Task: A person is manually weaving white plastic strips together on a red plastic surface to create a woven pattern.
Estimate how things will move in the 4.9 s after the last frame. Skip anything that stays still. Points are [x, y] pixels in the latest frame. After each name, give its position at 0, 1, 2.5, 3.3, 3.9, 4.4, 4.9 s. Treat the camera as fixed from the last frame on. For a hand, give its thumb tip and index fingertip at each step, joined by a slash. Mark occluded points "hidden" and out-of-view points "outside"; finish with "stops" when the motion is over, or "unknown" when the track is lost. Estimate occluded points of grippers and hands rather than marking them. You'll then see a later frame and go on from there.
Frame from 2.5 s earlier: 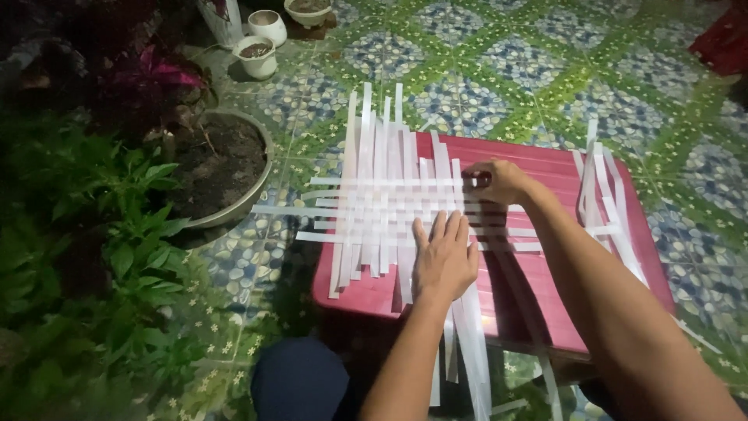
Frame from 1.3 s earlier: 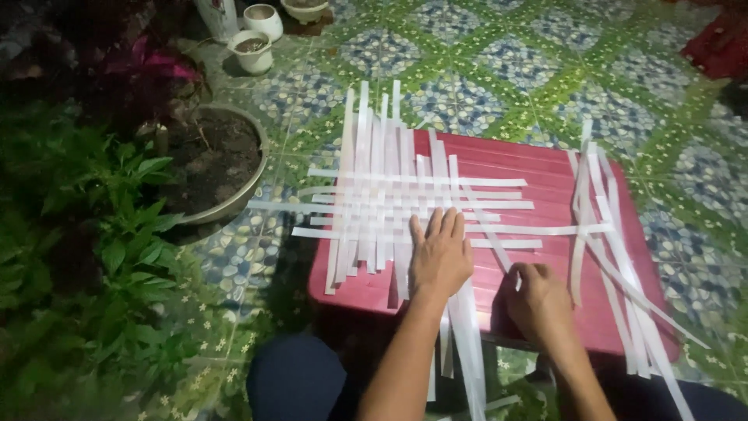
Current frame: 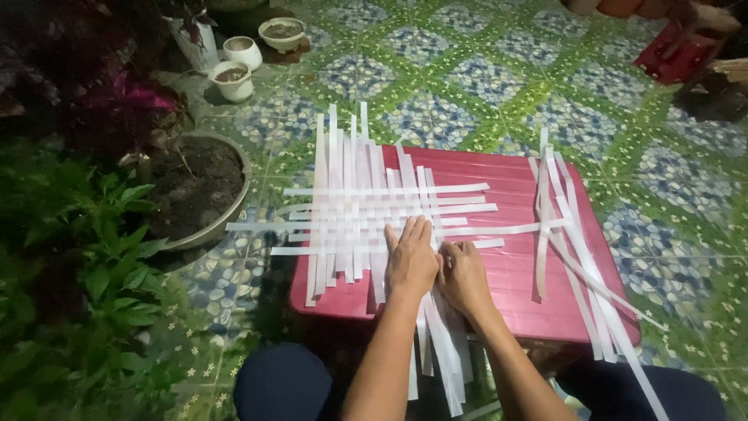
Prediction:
left hand: [429, 247]/[429, 221] [419, 244]/[425, 225] [419, 213]/[416, 203] [418, 231]/[409, 204] stops
right hand: [439, 260]/[441, 257] [439, 256]/[433, 255] [442, 256]/[439, 245] [435, 259]/[434, 240] [436, 258]/[429, 243] [433, 253]/[427, 242] [432, 250]/[426, 236]

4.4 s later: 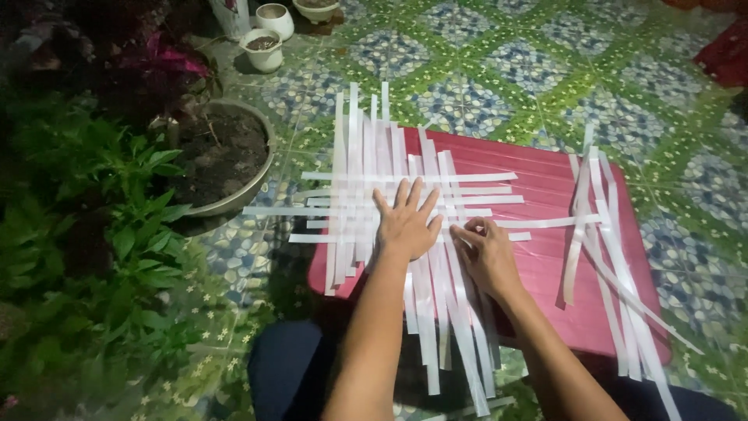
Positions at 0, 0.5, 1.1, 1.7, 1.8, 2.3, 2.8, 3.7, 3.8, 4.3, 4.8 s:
left hand: [441, 216]/[437, 191] [441, 215]/[437, 192] [441, 216]/[437, 191] [440, 214]/[437, 191] [439, 215]/[435, 191] [439, 214]/[436, 191] [437, 213]/[436, 190] [434, 210]/[439, 189] [433, 210]/[438, 189] [468, 266]/[460, 221] [471, 284]/[449, 244]
right hand: [457, 244]/[451, 231] [456, 241]/[451, 226] [459, 240]/[454, 222] [460, 220]/[455, 219] [459, 221]/[455, 219] [462, 223]/[456, 213] [464, 249]/[463, 215] [474, 239]/[466, 229] [472, 238]/[465, 229] [461, 241]/[454, 231] [456, 237]/[442, 217]

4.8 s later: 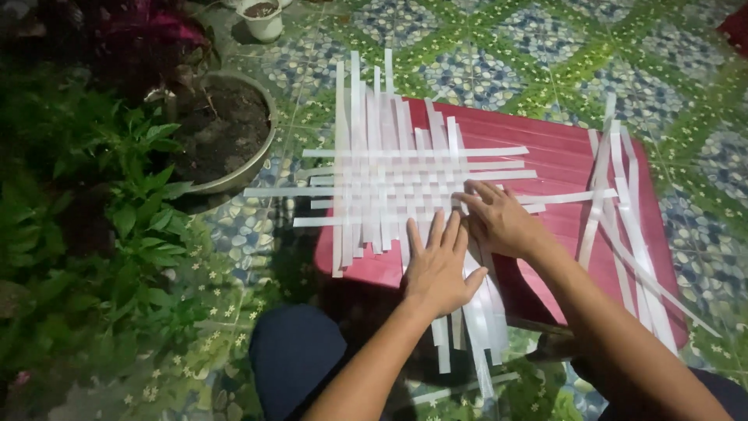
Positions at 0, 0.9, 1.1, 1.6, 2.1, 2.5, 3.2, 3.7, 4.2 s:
left hand: [488, 270]/[465, 228] [486, 273]/[467, 225] [484, 279]/[467, 228] [485, 272]/[472, 228] [474, 277]/[467, 258] [473, 281]/[460, 273] [459, 282]/[457, 287] [452, 282]/[450, 294] [456, 273]/[456, 285]
right hand: [471, 219]/[456, 199] [414, 227]/[404, 211] [411, 226]/[405, 210] [416, 225]/[412, 213] [419, 222]/[413, 210] [440, 208]/[428, 202] [439, 225]/[436, 219] [440, 221]/[436, 213] [444, 213]/[436, 206]

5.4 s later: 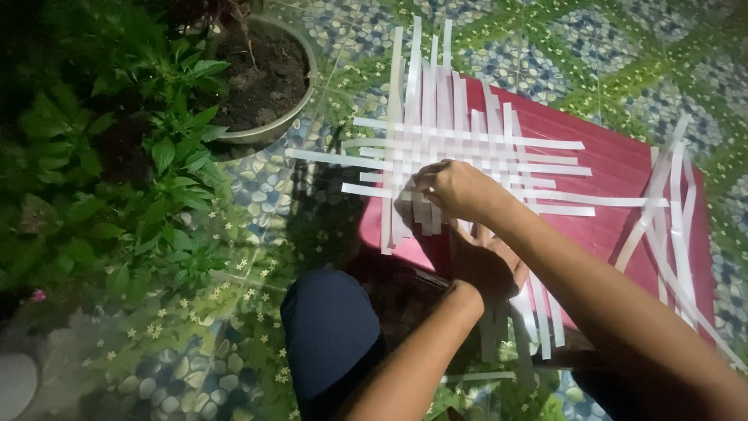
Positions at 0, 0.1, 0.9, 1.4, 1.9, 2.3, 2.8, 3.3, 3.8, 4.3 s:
long white plastic strip: [543, 275] [543, 275] [543, 275] [541, 263] [539, 264] [543, 258] stops
left hand: [522, 261]/[513, 260] [521, 261]/[512, 257] [506, 257]/[498, 247] [519, 260]/[518, 253] [523, 258]/[521, 254] [514, 266]/[509, 262] [515, 268]/[512, 262] [514, 263]/[538, 241] [529, 249]/[534, 227] [502, 253]/[509, 241]
right hand: [423, 195]/[420, 195] [422, 198]/[420, 195] [481, 187]/[466, 174] [520, 206]/[506, 191] [517, 206]/[509, 198] [498, 200]/[491, 192] [496, 198]/[489, 194] [484, 188]/[465, 177] [465, 204]/[454, 189] [465, 207]/[459, 191]

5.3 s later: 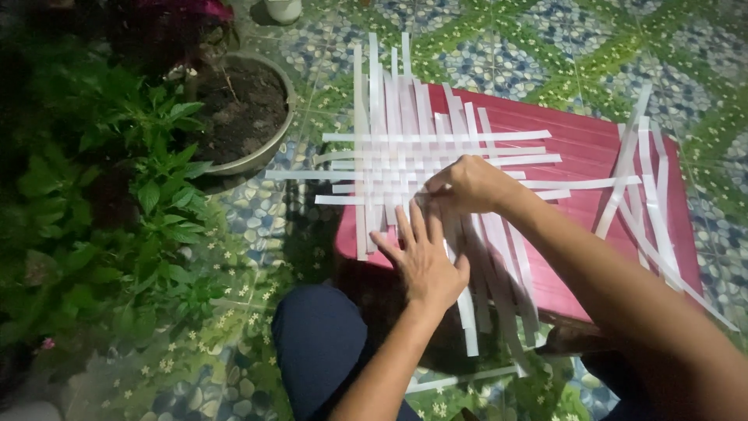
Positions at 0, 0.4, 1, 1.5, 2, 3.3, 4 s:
left hand: [461, 259]/[433, 217] [463, 260]/[435, 229] [464, 262]/[424, 216] [463, 260]/[420, 221] [459, 263]/[419, 220] [466, 245]/[414, 208] [469, 245]/[415, 208]
right hand: [437, 208]/[431, 200] [438, 204]/[432, 196] [438, 201]/[436, 199] [432, 199]/[433, 197] [436, 198]/[436, 196] [470, 198]/[464, 192] [462, 191]/[461, 192]

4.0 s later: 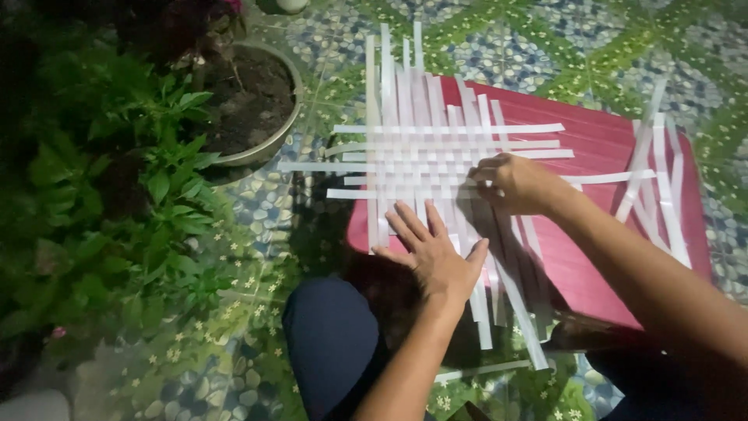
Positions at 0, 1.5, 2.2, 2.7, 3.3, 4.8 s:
left hand: [482, 242]/[427, 203] [475, 254]/[430, 218] [481, 241]/[428, 203] [483, 239]/[427, 201] [484, 238]/[437, 195] [489, 173]/[486, 145]
right hand: [475, 188]/[473, 188] [447, 193]/[442, 187] [504, 189]/[491, 178] [504, 189]/[497, 182] [513, 178]/[509, 170] [489, 182]/[479, 182]

